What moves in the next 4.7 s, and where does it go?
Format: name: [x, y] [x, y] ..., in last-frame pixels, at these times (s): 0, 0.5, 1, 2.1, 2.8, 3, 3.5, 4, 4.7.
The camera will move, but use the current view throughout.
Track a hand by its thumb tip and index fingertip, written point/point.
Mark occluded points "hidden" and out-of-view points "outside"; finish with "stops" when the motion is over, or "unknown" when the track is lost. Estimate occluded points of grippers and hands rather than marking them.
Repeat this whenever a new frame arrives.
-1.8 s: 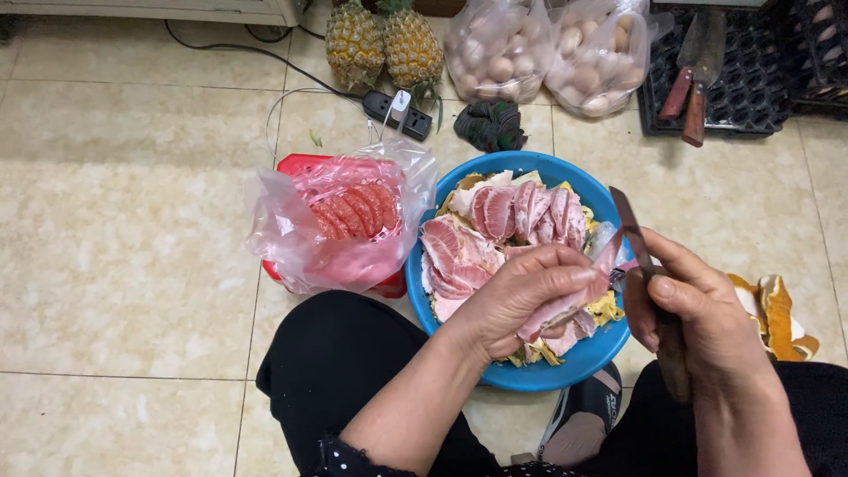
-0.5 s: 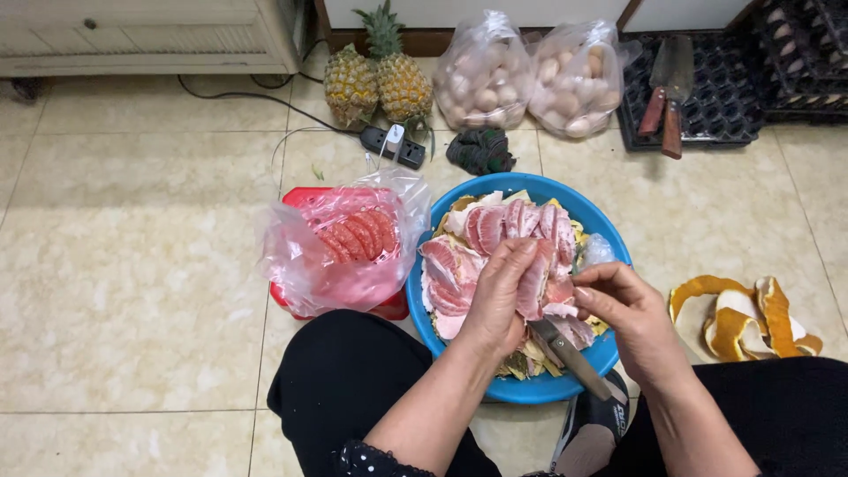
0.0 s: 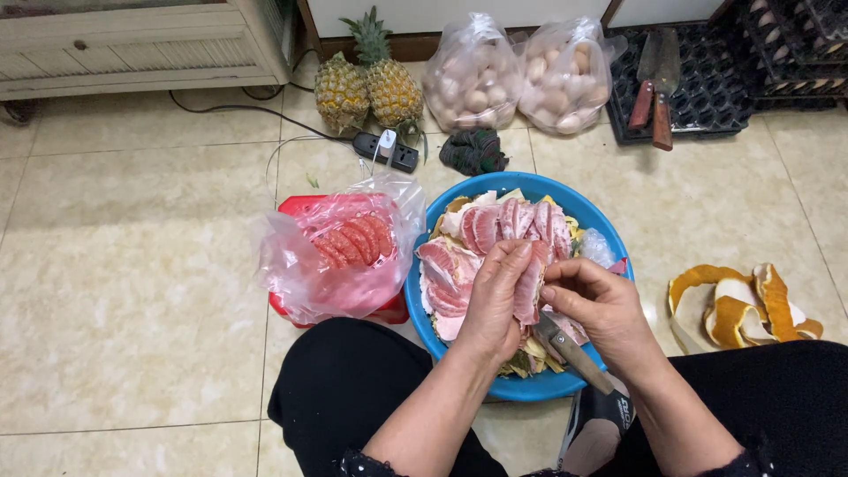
pink pomelo segment: [530, 282] [532, 289] [530, 282] [550, 277] [522, 270] [519, 267] [500, 272] [500, 274] [524, 281]
left hand: [520, 246]/[519, 246] [526, 250]/[528, 250] [518, 246]/[518, 245] [557, 269]/[561, 253] [494, 249]/[501, 222] [505, 255]/[500, 228] [472, 244]/[486, 224] [475, 240]/[487, 228] [534, 247]/[524, 257]
right hand: [542, 294]/[542, 273] [547, 288]/[548, 281] [536, 309]/[535, 299] [561, 268]/[553, 286] [531, 293]/[528, 294] [516, 297]/[523, 293] [526, 305]/[524, 299] [554, 288]/[547, 261] [575, 251]/[576, 250]

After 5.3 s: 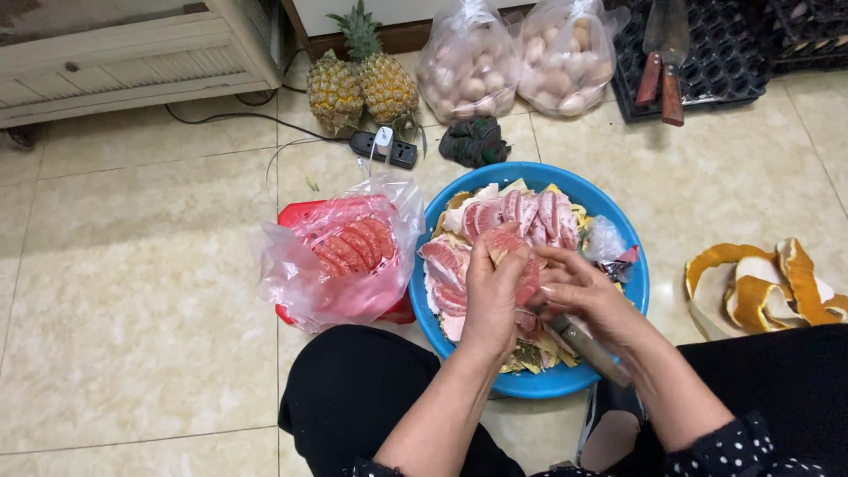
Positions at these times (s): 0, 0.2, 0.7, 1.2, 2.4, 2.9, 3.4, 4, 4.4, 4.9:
pink pomelo segment: [514, 265] [521, 264] [556, 266] [557, 267] [553, 269] [561, 281] [524, 270] [533, 278] [538, 277] [527, 280]
left hand: [531, 253]/[516, 224] [536, 252]/[515, 223] [547, 260]/[539, 232] [555, 264]/[543, 233] [570, 279]/[558, 237] [559, 268]/[569, 251] [498, 240]/[508, 222] [531, 246]/[530, 249] [545, 259]/[551, 253] [514, 249]/[531, 245]
right hand: [545, 288]/[540, 249] [541, 279]/[538, 238] [583, 261]/[589, 229] [576, 260]/[583, 230] [583, 279]/[577, 272] [586, 269]/[577, 261] [536, 296]/[538, 288] [574, 253]/[577, 248] [572, 278]/[562, 240] [580, 290]/[578, 281]

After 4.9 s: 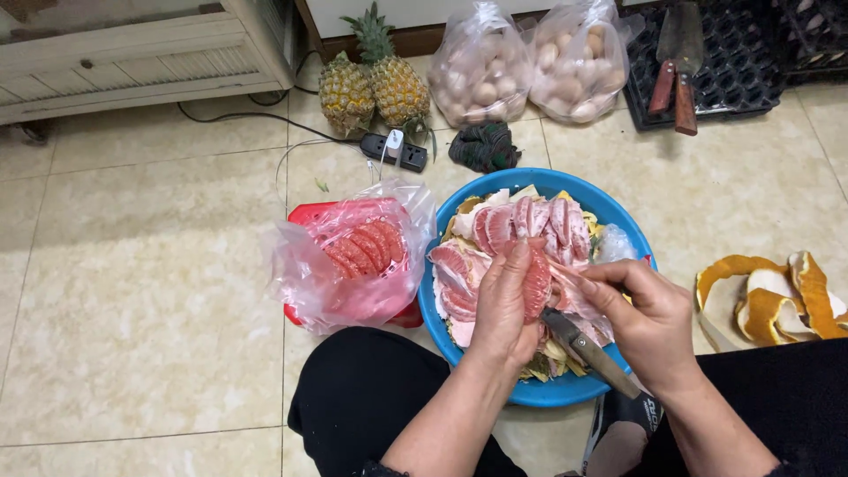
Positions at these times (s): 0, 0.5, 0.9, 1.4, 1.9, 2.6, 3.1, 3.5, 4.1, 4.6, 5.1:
pink pomelo segment: [534, 278] [494, 263] [517, 268] [532, 277] [534, 287] [535, 287] [536, 287] [536, 286] [538, 282] [535, 279] [535, 271]
left hand: [521, 247]/[538, 243] [469, 228]/[493, 215] [502, 243]/[510, 216] [528, 255]/[525, 233] [519, 260]/[520, 244] [521, 259]/[524, 245] [523, 255]/[525, 244] [526, 255]/[532, 247] [523, 252]/[525, 238] [518, 250]/[525, 233] [523, 249]/[524, 229]
right hand: [588, 289]/[586, 280] [598, 289]/[600, 282] [547, 273]/[551, 262] [545, 269]/[548, 255] [548, 277]/[548, 267] [551, 273]/[553, 260] [551, 269]/[554, 259] [556, 269]/[556, 260] [551, 272]/[555, 260] [562, 271]/[562, 258] [543, 279]/[540, 275]

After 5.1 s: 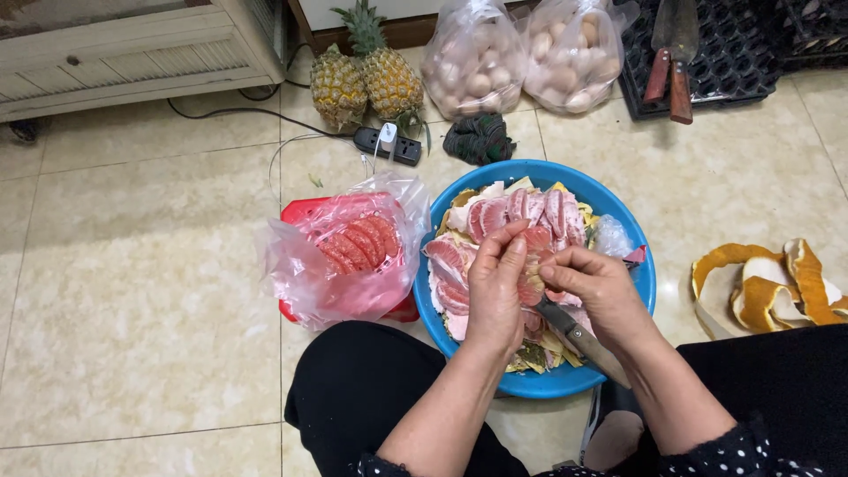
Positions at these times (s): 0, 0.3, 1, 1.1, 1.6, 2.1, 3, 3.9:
pink pomelo segment: [533, 265] [535, 269] [532, 262] [532, 262] [527, 260] [530, 263] [528, 261] [489, 258]
left hand: [520, 243]/[520, 223] [519, 245]/[522, 224] [523, 241]/[521, 220] [525, 242]/[523, 221] [520, 245]/[515, 222] [524, 240]/[521, 218] [475, 233]/[521, 219] [449, 221]/[471, 210]
right hand: [540, 273]/[538, 268] [551, 267]/[547, 270] [540, 286]/[543, 271] [535, 285]/[544, 277] [523, 274]/[538, 282] [544, 279]/[541, 279] [536, 266]/[545, 251] [590, 313]/[570, 287]

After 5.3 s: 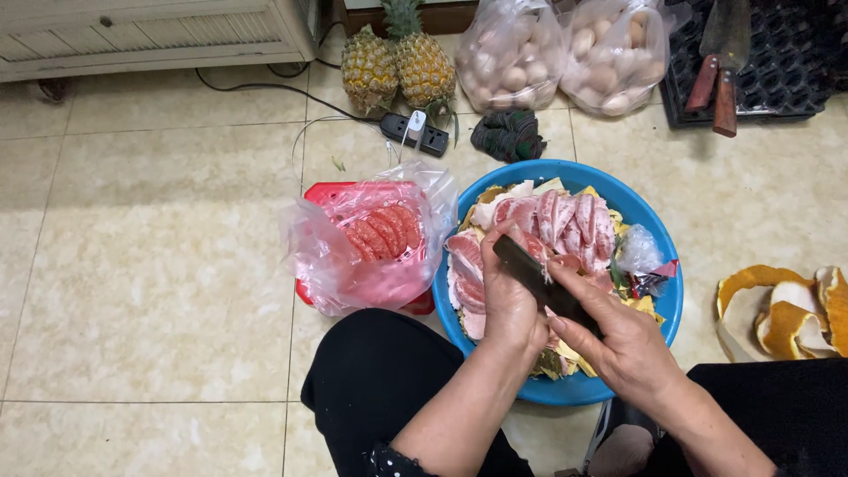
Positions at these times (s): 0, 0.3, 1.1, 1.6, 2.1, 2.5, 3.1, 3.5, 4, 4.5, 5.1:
knife with wooden handle: [583, 313] [604, 323] [593, 341] [584, 343] [598, 317] [723, 273] [648, 324] [651, 316] [730, 301] [660, 331] [666, 336]
pink pomelo segment: [534, 258] [548, 271] [531, 249] [529, 245] [563, 253] [584, 260] [605, 289] [605, 297] [604, 292] [608, 299] [615, 290]
left hand: [511, 237]/[514, 229] [523, 237]/[530, 216] [500, 222]/[509, 202] [491, 225]/[497, 204] [526, 228]/[523, 202] [555, 230]/[564, 196] [572, 245]/[598, 222] [574, 252]/[599, 244] [586, 260]/[599, 208] [592, 258]/[603, 204] [590, 261]/[571, 192]
right hand: [558, 330]/[553, 270] [597, 311]/[564, 273] [569, 357]/[582, 279] [559, 344]/[566, 276] [568, 321]/[559, 256] [704, 272]/[665, 218] [612, 343]/[594, 258] [623, 344]/[601, 279] [714, 291]/[662, 239] [630, 352]/[603, 271] [630, 317]/[620, 254]

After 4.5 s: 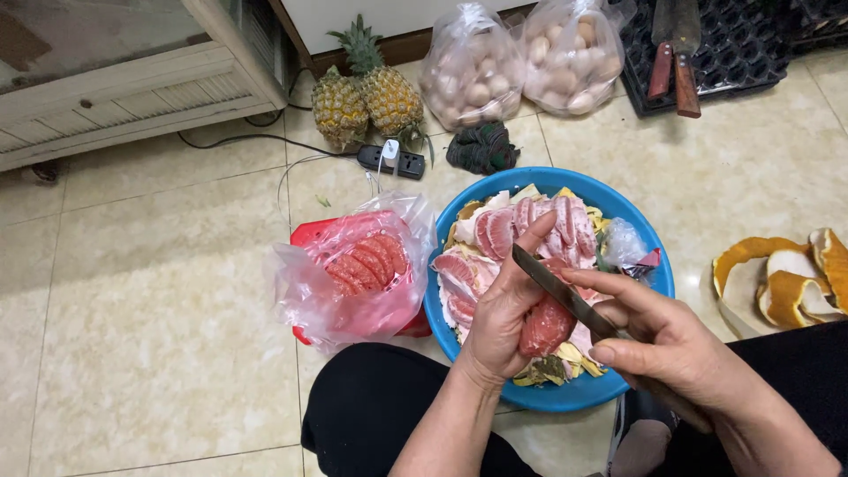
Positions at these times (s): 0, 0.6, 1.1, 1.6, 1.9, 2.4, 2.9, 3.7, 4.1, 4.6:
knife with wooden handle: [610, 335] [618, 339] [570, 345] [555, 363] [555, 363] [555, 363] [555, 363] [555, 363] [555, 363] [569, 335]
pink pomelo segment: [547, 314] [554, 304] [505, 295] [472, 306] [441, 312] [384, 254] [291, 299] [287, 302] [303, 309] [303, 309]
clear plastic bag of peeled pomelo segments: [354, 272] [354, 272] [354, 272] [354, 272] [354, 272] [354, 270] [334, 278] [341, 269] [343, 269] [332, 282]
left hand: [542, 271]/[551, 216] [544, 273]/[519, 209] [496, 274]/[478, 210] [476, 271]/[475, 247] [450, 281]/[442, 262] [338, 296]/[342, 286] [301, 356]/[287, 344] [308, 346]/[291, 336] [324, 308]/[311, 285] [459, 293]/[463, 277]
right hand: [599, 356]/[565, 279] [597, 320]/[581, 259] [561, 343]/[573, 295] [588, 295]/[586, 269] [475, 303]/[463, 254] [420, 226]/[414, 208] [304, 285]/[310, 271] [308, 305]/[302, 286] [491, 276]/[492, 239] [577, 349]/[572, 288]

